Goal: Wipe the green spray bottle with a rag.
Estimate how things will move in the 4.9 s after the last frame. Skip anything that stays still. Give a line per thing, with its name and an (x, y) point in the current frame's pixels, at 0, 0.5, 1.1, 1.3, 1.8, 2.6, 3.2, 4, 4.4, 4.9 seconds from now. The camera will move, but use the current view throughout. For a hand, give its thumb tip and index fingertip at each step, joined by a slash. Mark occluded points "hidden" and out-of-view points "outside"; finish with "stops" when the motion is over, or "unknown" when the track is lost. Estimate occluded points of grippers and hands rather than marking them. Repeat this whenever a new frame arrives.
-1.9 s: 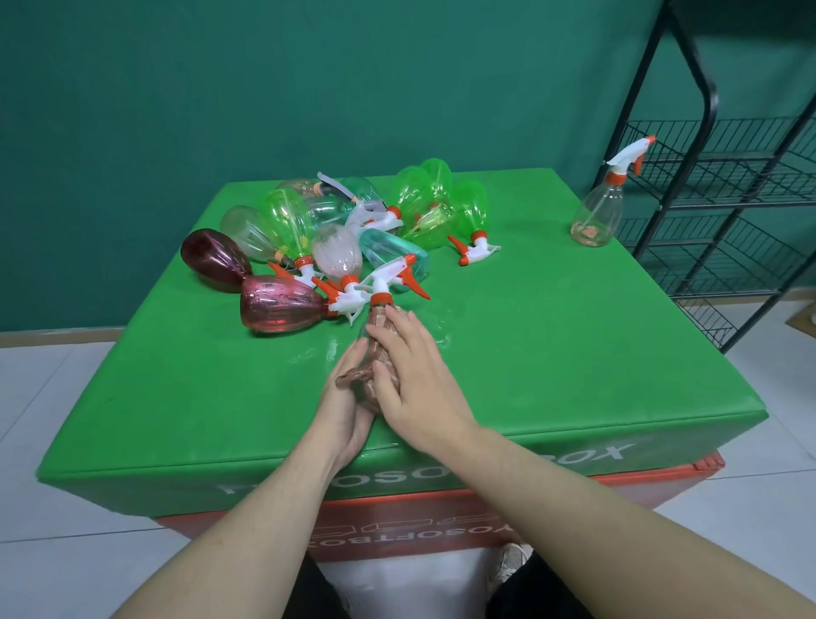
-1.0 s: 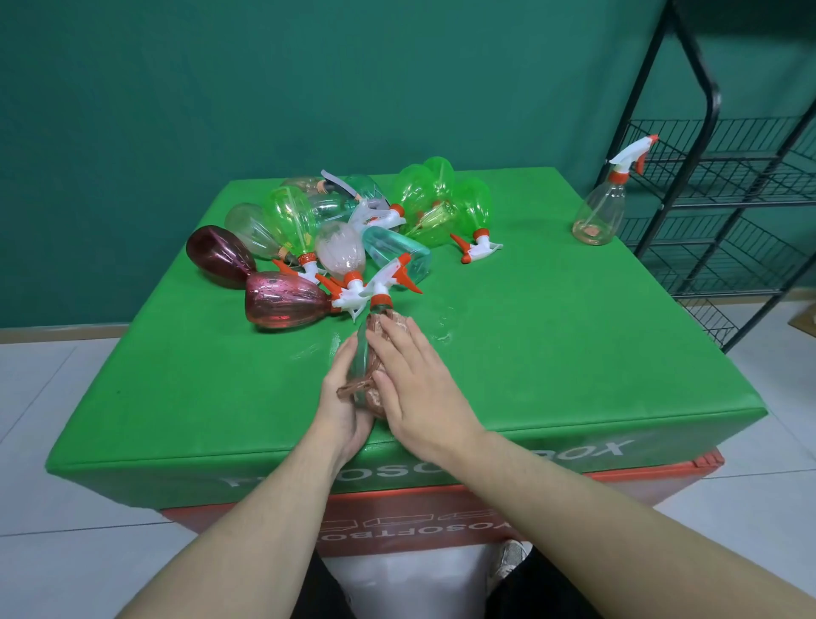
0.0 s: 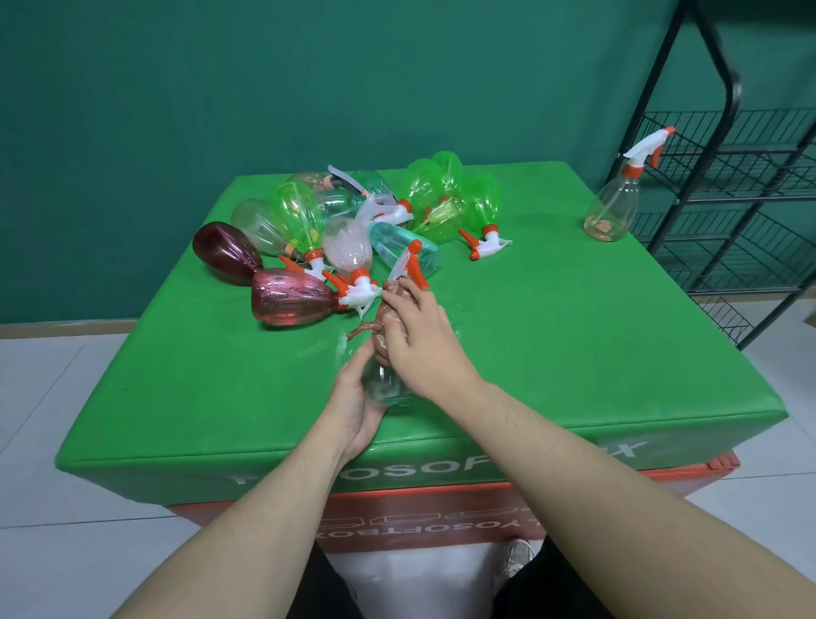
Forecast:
brown striped rag: (385, 325) (392, 369) (383, 384) (380, 369) (385, 330) (381, 375) (380, 330) (380, 379) (384, 346) (386, 331)
left hand: (382, 340)/(405, 336) (384, 338)/(395, 330) (369, 333)/(377, 334) (380, 338)/(397, 325) (375, 341)/(403, 335) (368, 335)/(385, 333) (379, 339)/(403, 334) (370, 325)/(379, 338) (381, 346)/(403, 337) (376, 336)/(399, 332)
right hand: (389, 316)/(385, 291) (400, 357)/(393, 322) (390, 377)/(377, 339) (393, 353)/(380, 319) (391, 313)/(382, 291) (388, 389)/(371, 354) (384, 310)/(371, 282) (384, 386)/(368, 348) (391, 331)/(376, 299) (393, 308)/(381, 286)

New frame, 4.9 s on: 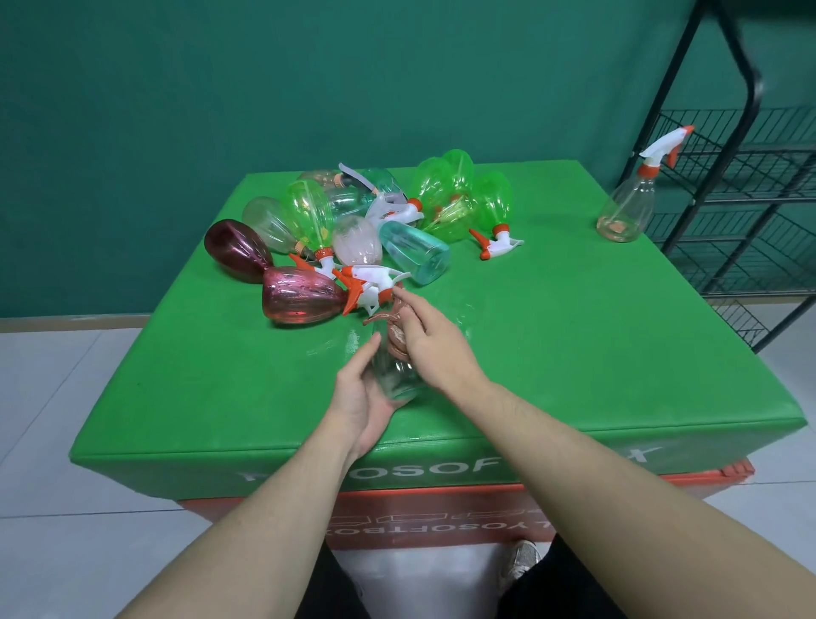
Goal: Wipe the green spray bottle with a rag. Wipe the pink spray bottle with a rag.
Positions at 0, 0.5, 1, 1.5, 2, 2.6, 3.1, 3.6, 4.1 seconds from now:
clear teal-green spray bottle with white and orange trigger: (396, 350) (399, 328) (448, 310) (487, 290) (591, 258) (653, 223) stops
brown striped rag: (396, 332) (406, 359) (479, 359) (513, 358) (648, 323) (696, 294) (689, 297) (637, 304) (499, 305)
left hand: (386, 337)/(410, 333) (402, 316)/(440, 322) (470, 297)/(436, 290) (523, 309)/(466, 267) (622, 275)/(570, 234) (677, 245)/(638, 211) (667, 256)/(619, 213) (570, 288)/(558, 265) (418, 301)/(421, 274)
right hand: (404, 309)/(392, 286) (419, 342)/(413, 305) (504, 300)/(468, 311) (539, 296)/(502, 309) (638, 287)/(655, 275) (685, 272)/(705, 255) (676, 275)/(694, 259) (622, 278)/(639, 255) (480, 286)/(497, 260)

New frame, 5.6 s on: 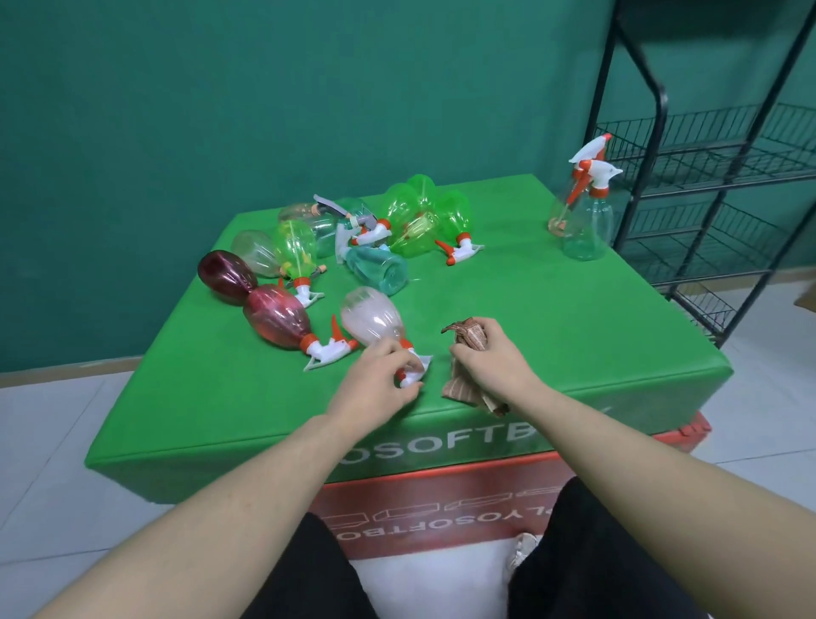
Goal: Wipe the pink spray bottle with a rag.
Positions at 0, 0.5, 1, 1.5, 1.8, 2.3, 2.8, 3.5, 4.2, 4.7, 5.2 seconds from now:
brown striped rag: (468, 366) (469, 376) (471, 383) (471, 382) (469, 382) (453, 340) (450, 364) (445, 385) (434, 354) (445, 382) (431, 357)
pale pink spray bottle: (376, 322) (380, 323) (386, 324) (381, 344) (383, 349) (393, 371) (395, 363) (396, 362) (398, 365) (396, 358) (391, 358)
left hand: (422, 381)/(422, 368) (376, 373)/(408, 349) (378, 354)/(419, 336) (377, 368)/(420, 343) (373, 376)/(417, 338) (398, 405)/(404, 345) (403, 396)/(402, 335) (403, 394)/(402, 334) (406, 394)/(404, 334) (407, 389)/(400, 330) (403, 384)/(390, 328)
right hand: (454, 344)/(465, 321) (459, 356)/(468, 331) (454, 371)/(469, 336) (462, 372)/(479, 341) (462, 369)/(469, 346) (457, 343)/(444, 344) (456, 371)/(436, 343) (455, 419)/(426, 381) (436, 360)/(421, 333) (455, 397)/(424, 359) (443, 369)/(425, 335)

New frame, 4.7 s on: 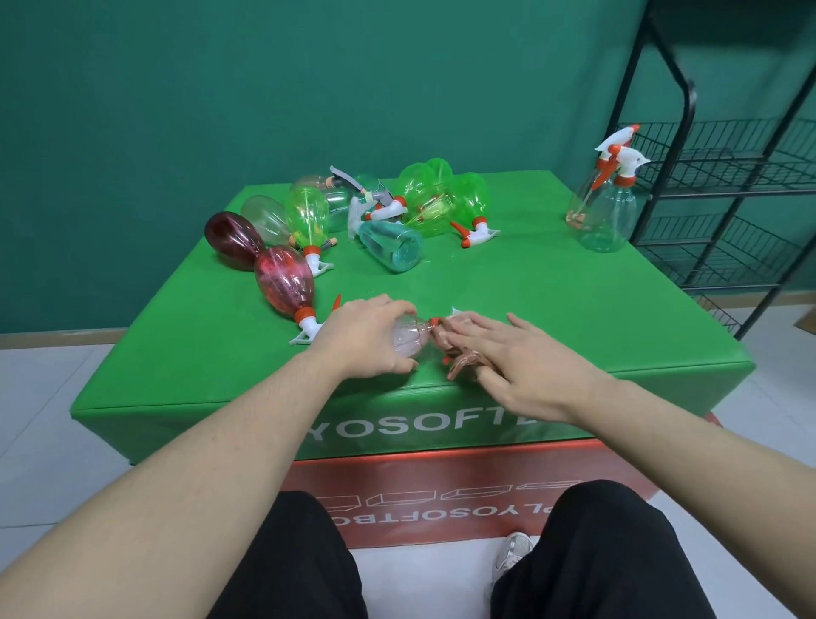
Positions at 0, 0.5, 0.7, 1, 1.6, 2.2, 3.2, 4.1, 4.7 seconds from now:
brown striped rag: (464, 350) (449, 325) (447, 321) (452, 325) (455, 321) (485, 306) (394, 258) (357, 273) (364, 280)
pale pink spray bottle: (404, 336) (399, 334) (400, 335) (399, 335) (397, 330) (385, 327) (401, 338) stops
left hand: (420, 359)/(415, 300) (416, 354)/(405, 296) (416, 353)/(406, 296) (416, 355)/(405, 298) (416, 353)/(401, 296) (414, 326)/(397, 285) (399, 302)/(392, 291) (387, 305)/(396, 299) (399, 308)/(399, 307)
right hand: (474, 365)/(442, 326) (463, 336)/(444, 302) (453, 317)/(438, 289) (453, 304)/(442, 320) (448, 353)/(448, 295) (490, 298)/(473, 282) (387, 268)/(380, 275) (354, 287)/(338, 269) (373, 296)/(355, 286)

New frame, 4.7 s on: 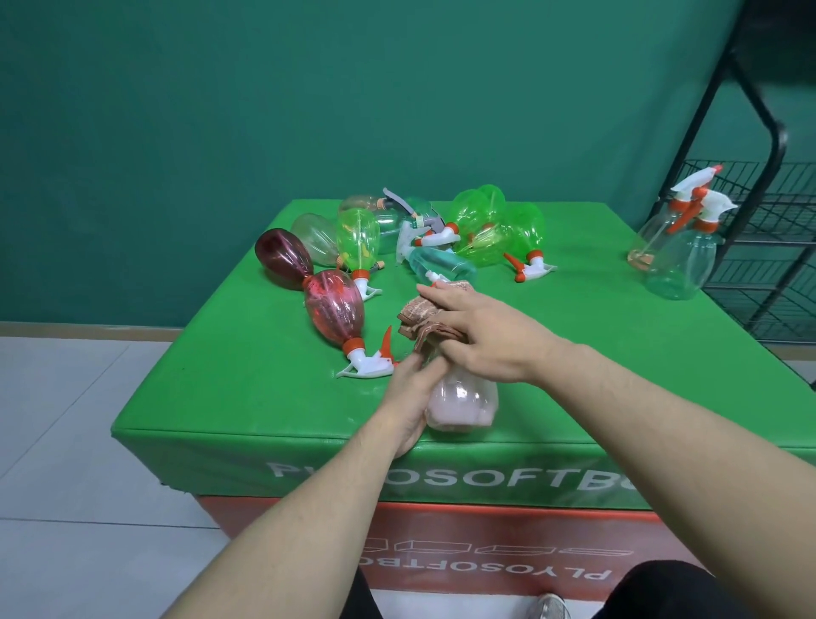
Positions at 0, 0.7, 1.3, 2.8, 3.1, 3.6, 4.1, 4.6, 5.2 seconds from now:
brown striped rag: (427, 319) (434, 315) (450, 296) (425, 351) (438, 323) (419, 331) (438, 345) (418, 332) (410, 326)
pale pink spray bottle: (459, 389) (458, 383) (452, 370) (431, 363) (440, 360) (431, 364) (432, 354) (421, 362) (422, 361)
left hand: (461, 351)/(459, 348) (457, 355)/(456, 341) (451, 336)/(444, 339) (389, 328)/(444, 331) (423, 323)/(449, 326) (390, 328)/(442, 331) (404, 321)/(455, 340) (407, 342)/(440, 328) (407, 328)/(441, 324)
right hand: (438, 339)/(415, 323) (454, 341)/(413, 317) (446, 301)/(426, 292) (429, 350)/(413, 345) (442, 337)/(428, 306) (419, 330)/(414, 323) (426, 386)/(414, 352) (415, 344)/(403, 313) (416, 325)/(410, 318)

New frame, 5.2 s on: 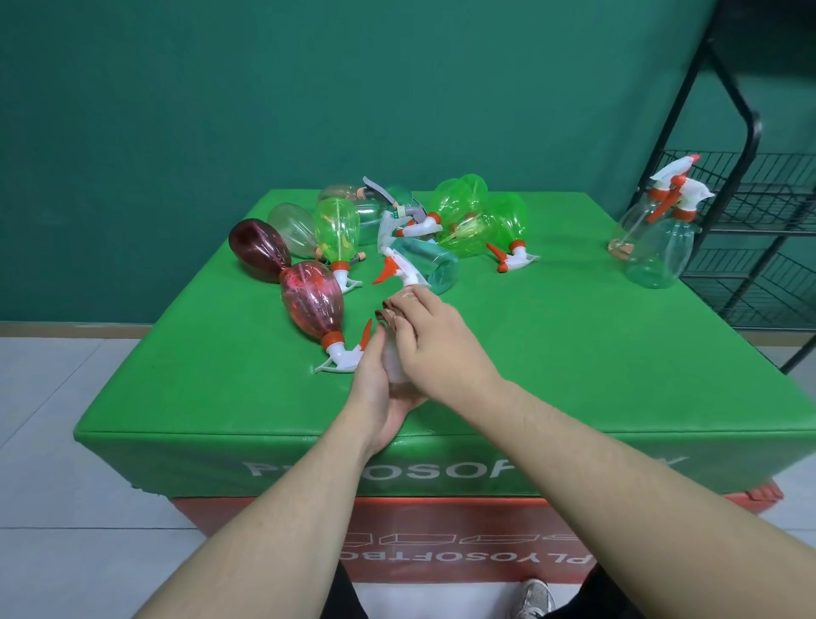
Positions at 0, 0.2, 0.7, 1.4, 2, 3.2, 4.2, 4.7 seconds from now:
brown striped rag: (389, 318) (395, 328) (419, 346) (408, 311) (413, 345) (403, 322) (414, 356) (402, 315)
left hand: (387, 320)/(422, 315) (379, 318)/(423, 319) (402, 322)/(438, 326) (401, 332)/(430, 330) (392, 328)/(430, 326) (399, 329)/(427, 325) (389, 322)/(440, 334) (390, 322)/(424, 320)
right hand: (395, 316)/(389, 309) (403, 349)/(394, 321) (410, 374)/(405, 363) (411, 303)/(422, 269) (413, 369)/(405, 327) (409, 309)/(410, 289) (406, 383)/(397, 340) (405, 308)/(404, 276)

